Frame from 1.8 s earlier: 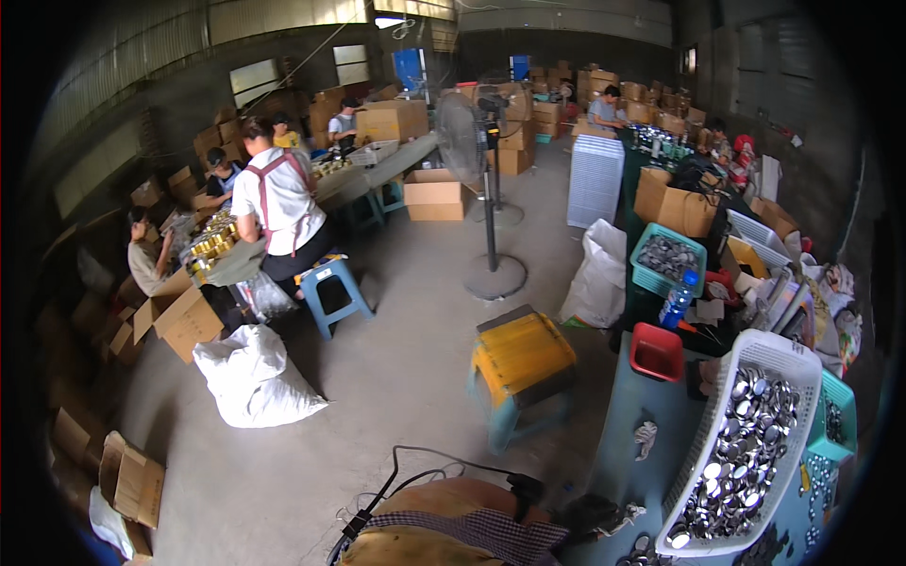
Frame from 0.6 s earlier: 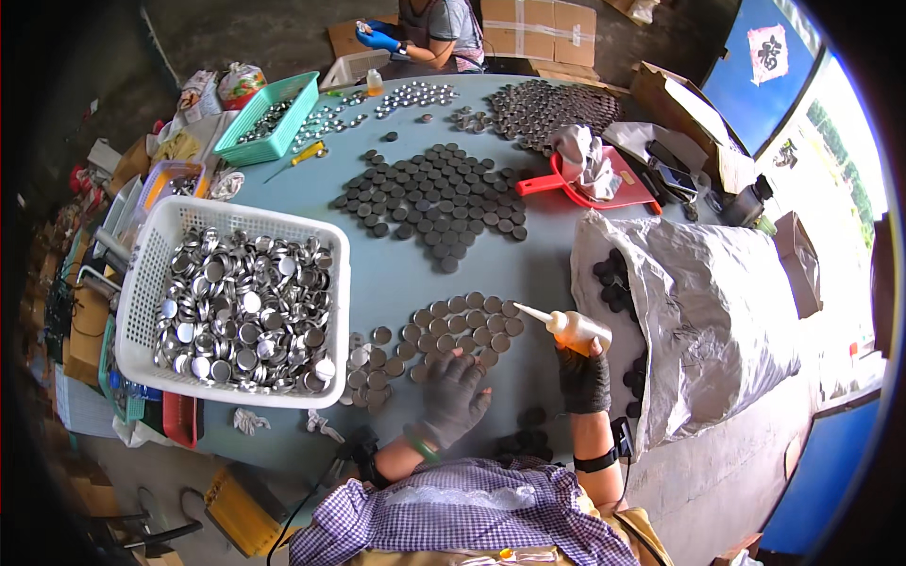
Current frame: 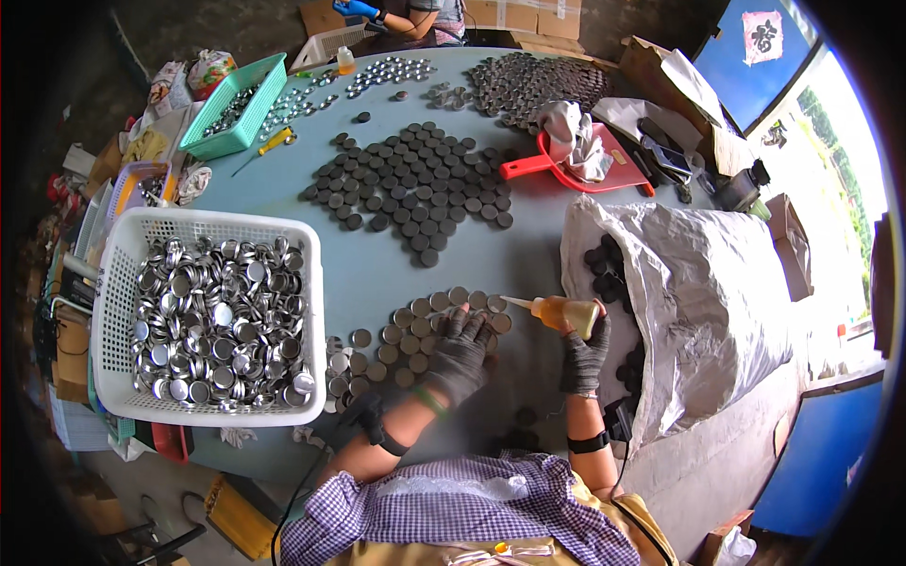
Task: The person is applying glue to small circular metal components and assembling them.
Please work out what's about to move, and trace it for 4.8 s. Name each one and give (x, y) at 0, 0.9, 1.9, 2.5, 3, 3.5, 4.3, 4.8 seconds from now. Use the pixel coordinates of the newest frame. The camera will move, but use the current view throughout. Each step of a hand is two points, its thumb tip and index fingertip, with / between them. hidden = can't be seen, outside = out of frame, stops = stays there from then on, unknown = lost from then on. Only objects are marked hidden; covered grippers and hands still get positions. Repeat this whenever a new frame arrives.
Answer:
glue squeeze bottle: (562, 314) (552, 315) (547, 320) (545, 315) (544, 311) (547, 317) (541, 311) (548, 316)
left hand: (491, 356)/(487, 321) (503, 350)/(497, 317) (504, 351)/(499, 318) (506, 362)/(500, 332) (516, 396)/(513, 368) (489, 422)/(482, 404) (470, 438)/(469, 422) (468, 438)/(470, 422)
right hand: (560, 322)/(594, 299) (539, 324)/(577, 296) (535, 333)/(571, 300) unknown

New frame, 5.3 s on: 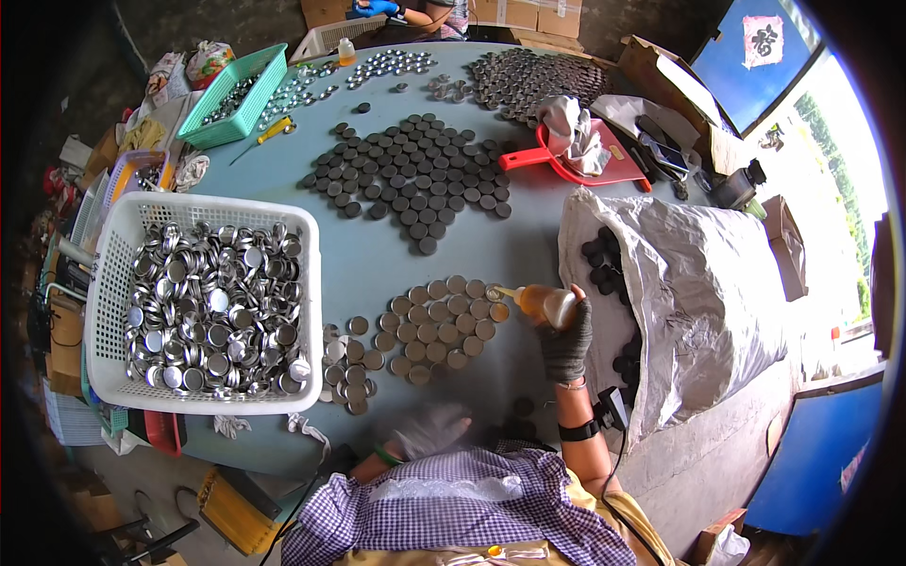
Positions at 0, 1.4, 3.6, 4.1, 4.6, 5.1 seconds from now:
glue squeeze bottle: (546, 304) (549, 334) (540, 341) (539, 344) (534, 351) (533, 340)
right hand: (531, 315)/(569, 285) (539, 347)/(573, 316) (529, 354)/(563, 320) (530, 356)/(562, 323) (526, 364)/(555, 329) (525, 352)/(554, 319)

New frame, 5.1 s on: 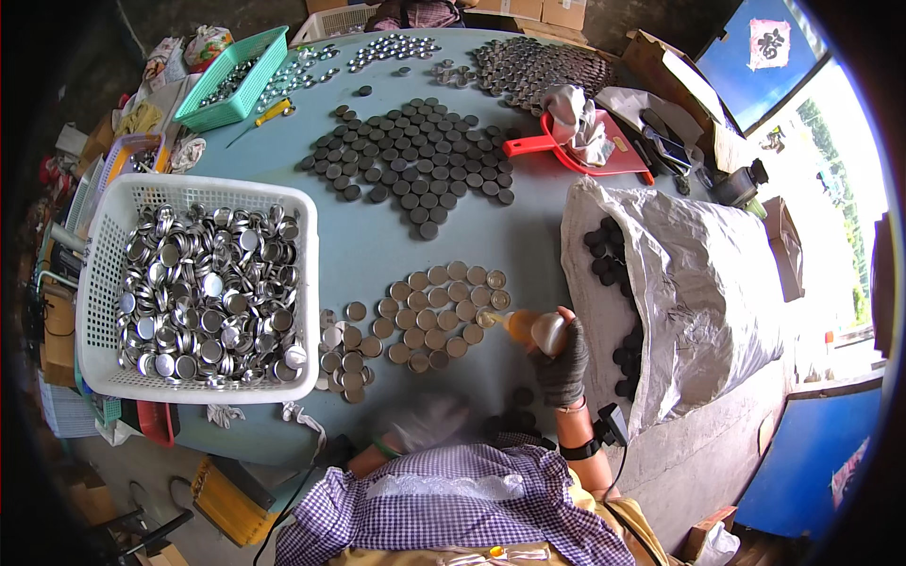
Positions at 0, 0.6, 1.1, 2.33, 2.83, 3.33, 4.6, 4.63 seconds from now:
glue squeeze bottle: (535, 330) (540, 340) (536, 332) (535, 314) (528, 317) (532, 305) stops
right hand: (527, 342)/(557, 309) (530, 352)/(562, 320) (526, 346)/(556, 311) (524, 325)/(559, 293) (520, 331)/(550, 296) (521, 318)/(552, 286) stops

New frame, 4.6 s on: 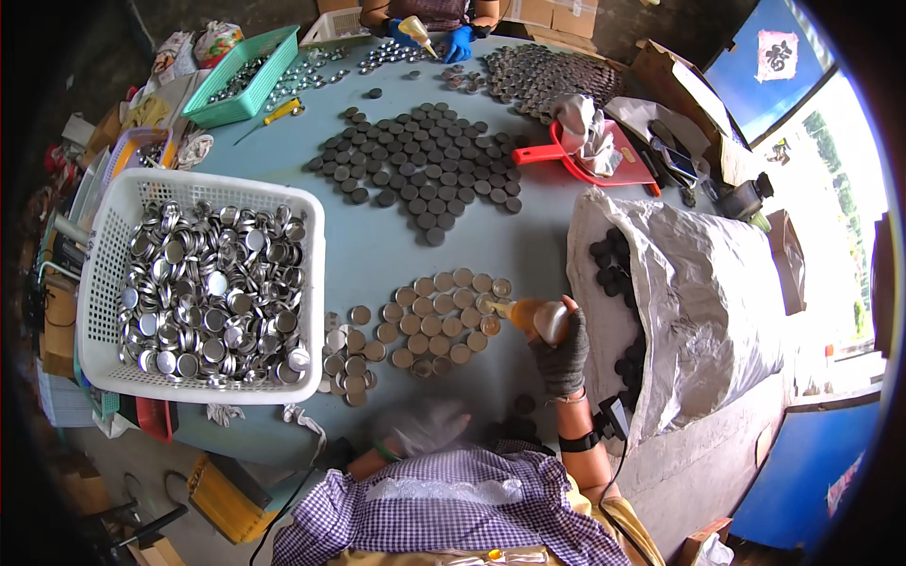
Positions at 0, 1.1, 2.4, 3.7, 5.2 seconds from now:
glue squeeze bottle: (538, 318) (531, 304) (532, 303) (519, 289) (510, 296)
right hand: (527, 330)/(561, 297) (524, 317)/(554, 284) (522, 315)/(553, 282) (509, 302)/(542, 268) (504, 307)/(530, 273)

